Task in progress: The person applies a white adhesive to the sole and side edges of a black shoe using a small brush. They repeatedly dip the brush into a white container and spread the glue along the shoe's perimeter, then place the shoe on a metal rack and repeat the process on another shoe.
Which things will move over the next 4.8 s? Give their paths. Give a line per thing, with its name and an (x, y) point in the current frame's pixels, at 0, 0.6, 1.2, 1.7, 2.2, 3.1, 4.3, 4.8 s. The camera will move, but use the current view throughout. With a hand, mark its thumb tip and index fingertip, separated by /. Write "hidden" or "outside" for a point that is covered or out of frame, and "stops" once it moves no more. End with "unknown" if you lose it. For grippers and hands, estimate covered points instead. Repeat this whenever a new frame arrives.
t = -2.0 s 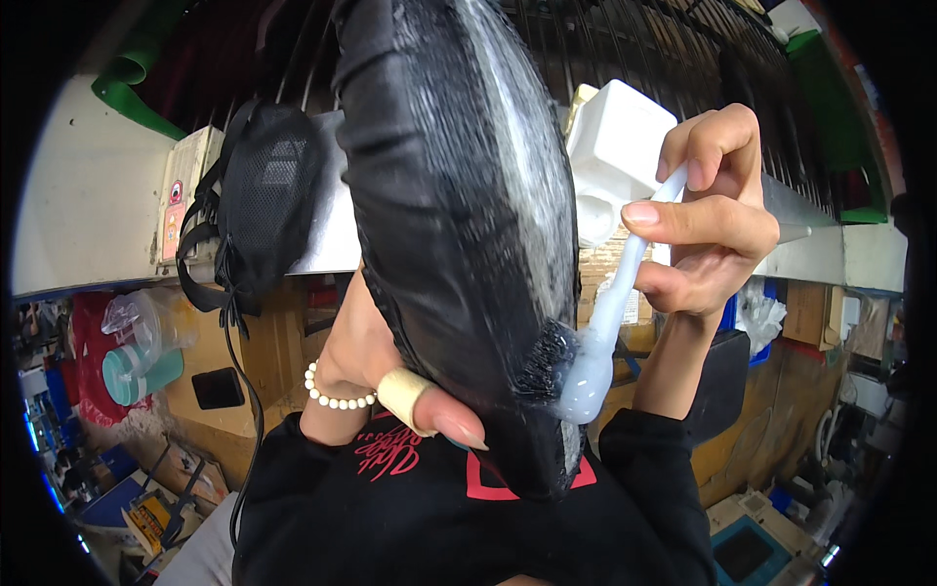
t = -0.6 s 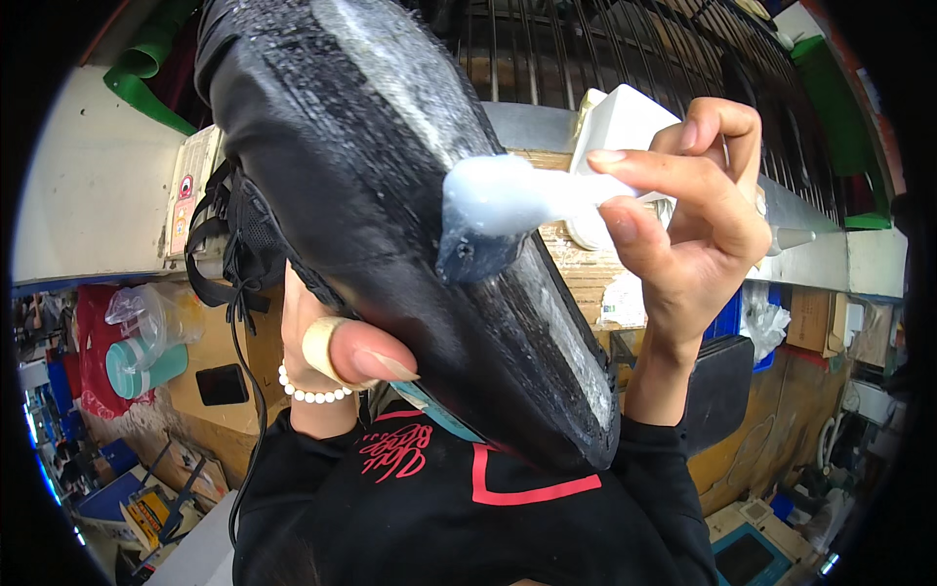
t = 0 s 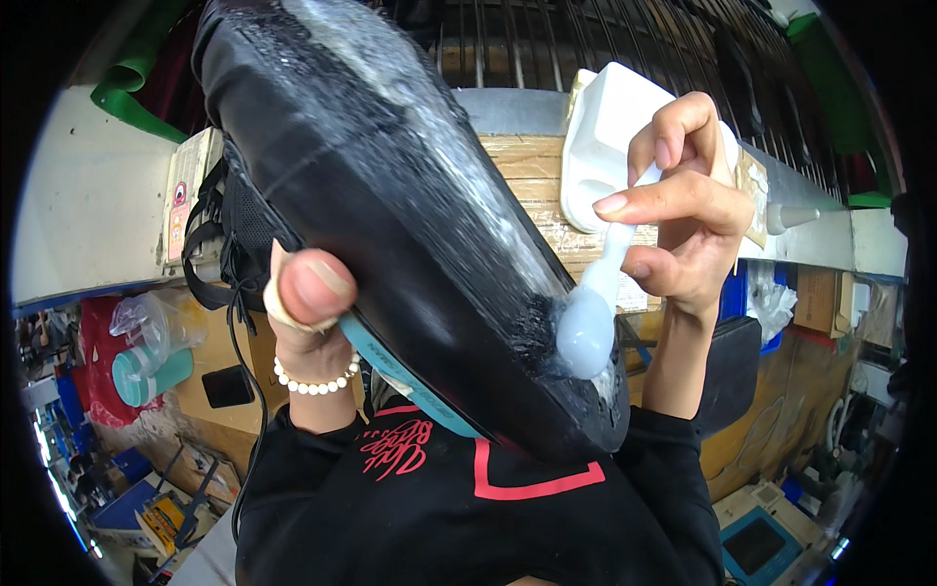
black shoe on a teal last: (410, 234) (415, 267) (379, 340) (420, 346) (457, 352) (495, 357) (338, 141) (387, 107)
small white glue brush: (605, 275) (590, 290) (449, 284) (449, 292) (472, 295) (531, 304) (675, 207) (587, 124)
left hand: (265, 281)/(339, 147) (259, 193)/(352, 149) (383, 314)/(478, 229) (471, 418)/(571, 252) (532, 476)/(615, 264) (526, 567)/(674, 328) (286, 99)/(226, 67) (440, 176)/(324, 171)
right hand: (600, 291)/(600, 205) (567, 284)/(572, 221) (452, 279)/(430, 221) (455, 271)/(430, 224) (482, 274)/(461, 215) (556, 285)/(522, 223) (685, 218)/(683, 216) (605, 176)/(685, 97)

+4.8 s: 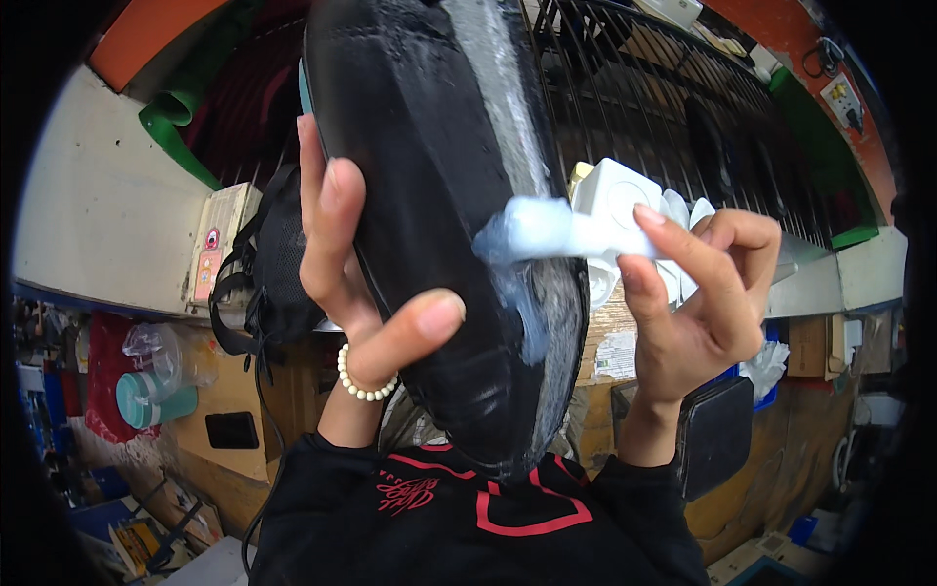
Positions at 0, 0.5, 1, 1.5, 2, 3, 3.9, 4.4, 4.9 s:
black shoe on a teal last: (447, 220) (491, 224) (504, 231) (483, 266) (478, 281) (449, 263) (464, 284) stops
small white glue brush: (578, 234) (671, 146) (656, 248) (624, 325) (616, 354) (587, 327) (613, 345) (598, 335) (598, 343)
left hand: (475, 269)/(410, 264) (509, 305)/(481, 334) (515, 315)/(508, 387) (461, 277)/(434, 279) (412, 253)/(386, 208) (466, 208)/(360, 141) (493, 207)/(416, 138) (510, 267)/(426, 172) (485, 232)/(397, 130)
right hand: (590, 270)/(646, 211) (688, 194)/(740, 153) (659, 252)/(699, 170) (629, 324)/(645, 241) (615, 352)/(638, 270) (591, 339)/(626, 275) (601, 350)/(617, 286) (594, 356)/(622, 278) (589, 344)/(615, 268)

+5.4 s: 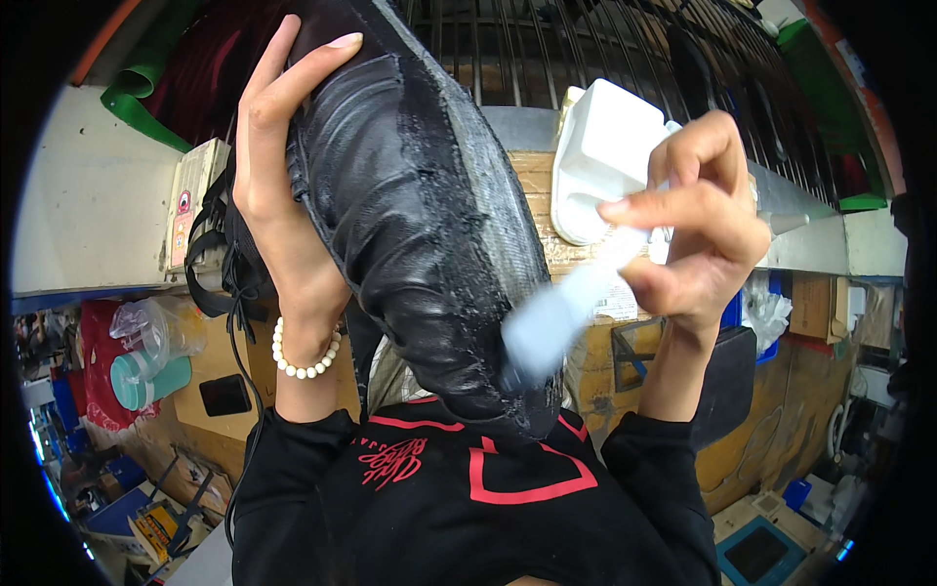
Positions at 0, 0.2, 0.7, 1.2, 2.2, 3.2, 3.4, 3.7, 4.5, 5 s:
black shoe on a teal last: (425, 212) (425, 218) (449, 251) (456, 285) (468, 299) (389, 209) (404, 211) (399, 218) stops
small white glue brush: (589, 286) (600, 282) (590, 300) (534, 270) (454, 209) (671, 126) (699, 137) (758, 228) (698, 163) (764, 335)
white sole-shaped filler pad: hidden hidden hidden hidden hidden hidden (680, 176) (693, 187) (678, 183) (700, 328)
left hand: (443, 165)/(347, 33) (461, 176)/(368, 26) (439, 202)/(408, 91) (458, 246)/(492, 202) (466, 320)/(508, 267) (384, 171)/(445, 161) (397, 181)/(459, 175) (397, 186)/(455, 173) (396, 177)/(454, 165) (386, 182)/(441, 177)
right hand: (592, 288)/(610, 204) (591, 275)/(612, 196) (567, 298)/(583, 202) (525, 257)/(528, 161) (505, 222)/(497, 190) (658, 154)/(666, 151) (689, 155)/(691, 156) (708, 202)/(711, 200) (678, 185)/(682, 185) (725, 326)/(731, 322)

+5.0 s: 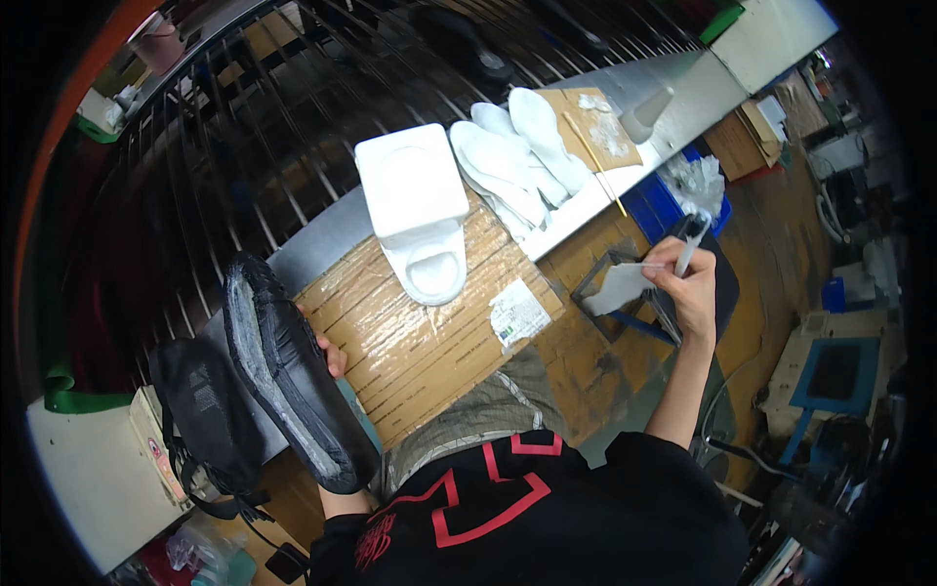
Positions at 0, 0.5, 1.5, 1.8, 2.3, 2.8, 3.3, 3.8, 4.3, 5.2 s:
black shoe on a teal last: (296, 374) (262, 370) (269, 367) (297, 356) (300, 390) (272, 412) (305, 398) (266, 416) (288, 386) (327, 356)
small white glue brush: (688, 249) (555, 241) (128, 293) (130, 198) (279, 400) (284, 473) (405, 238) (467, 254) (507, 232) (275, 245)
white sole-shaped filler pad: (616, 289) (489, 364) (219, 471) (234, 440) (249, 346) (236, 379) (263, 369) (201, 396) (263, 375) (344, 354)
left hand: (271, 350)/(306, 318) (192, 404)/(233, 320) (197, 411)/(234, 325) (216, 403)/(262, 328) (213, 399)/(258, 340) (191, 440)/(218, 351) (226, 410)/(257, 356) (179, 449)/(219, 345) (216, 446)/(234, 357) (244, 446)/(272, 369)
right hand: (641, 269)/(645, 260) (498, 339)/(534, 324) (187, 420)/(159, 389) (151, 328)/(125, 258) (322, 428)/(290, 407) (308, 462)/(278, 448) (418, 331)/(413, 272) (489, 262)/(486, 247) (521, 238)/(518, 238) (330, 258)/(297, 196)

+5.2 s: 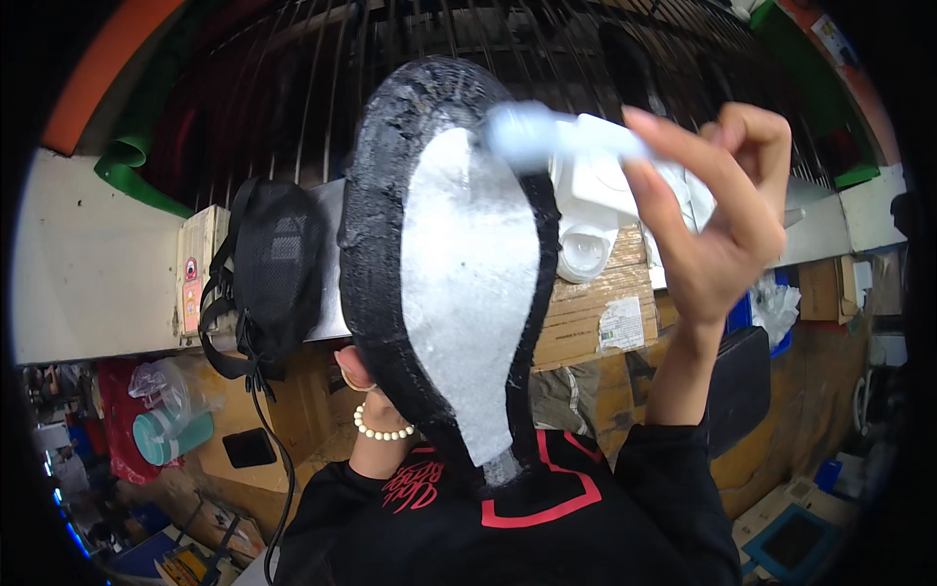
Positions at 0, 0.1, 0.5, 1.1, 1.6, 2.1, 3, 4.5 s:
black shoe on a teal last: (451, 271) (438, 272) (425, 262) (398, 277) (406, 277) (375, 215) (446, 56) (444, 46)
small white glue brush: (578, 139) (549, 273) (548, 257) (515, 387) (515, 312) (752, 269) (726, 250) (630, 263)
white sole-shaped filler pad: (468, 278) (454, 265) (441, 267) (390, 247) (398, 240) (341, 158) hidden (439, 43)
black shoe marked 45: (630, 70) (630, 70) (630, 70) (630, 70) (630, 70) (630, 70) (630, 70) (376, 259)
left hand: (317, 311)/(380, 256) (313, 311)/(377, 254) (303, 304)/(370, 245) (275, 282)/(356, 210) (278, 259)/(368, 196) (371, 161)/(445, 173) (413, 66)/(432, 63) (294, 226)/(392, 172)
right hand: (616, 180)/(636, 121) (591, 243)/(606, 178) (591, 258)/(596, 202) (530, 367)/(521, 326) (544, 308)/(543, 265) (736, 287)/(729, 254) (726, 259)/(705, 241) (653, 278)/(654, 265)

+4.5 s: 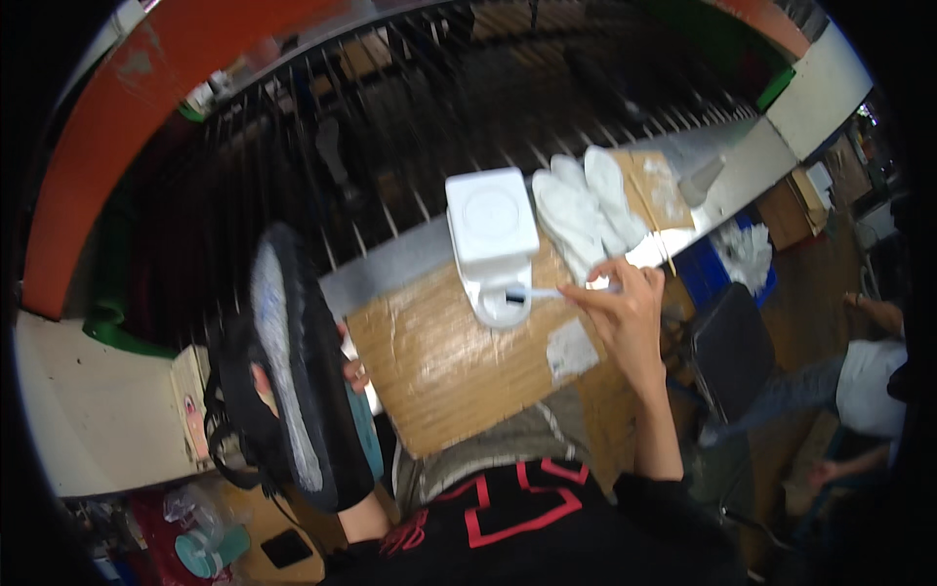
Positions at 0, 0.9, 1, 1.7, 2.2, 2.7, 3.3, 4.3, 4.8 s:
small white glue brush: (549, 294) (534, 302) (548, 299) (376, 253) (375, 318) (530, 294) (535, 301) (379, 350) (357, 307)
black shoe marked 45: (310, 374) (243, 453) (256, 439) (374, 365) (362, 367) (275, 421) (249, 473) (316, 369) (324, 367)
left hand: (249, 362)/(306, 299) (186, 506)/(219, 342) (190, 477)/(243, 342) (288, 399)/(322, 337) (273, 396)/(307, 334) (250, 385)/(291, 320) (206, 473)/(192, 349) (420, 505)/(366, 391) (437, 514)/(373, 384)
right hand: (576, 299)/(573, 287) (557, 306)/(563, 298) (566, 312)/(573, 308) (437, 264)/(422, 216) (430, 303)/(400, 267) (555, 298)/(557, 283) (558, 308)/(568, 294) (398, 360)/(405, 294) (392, 320)/(400, 260)

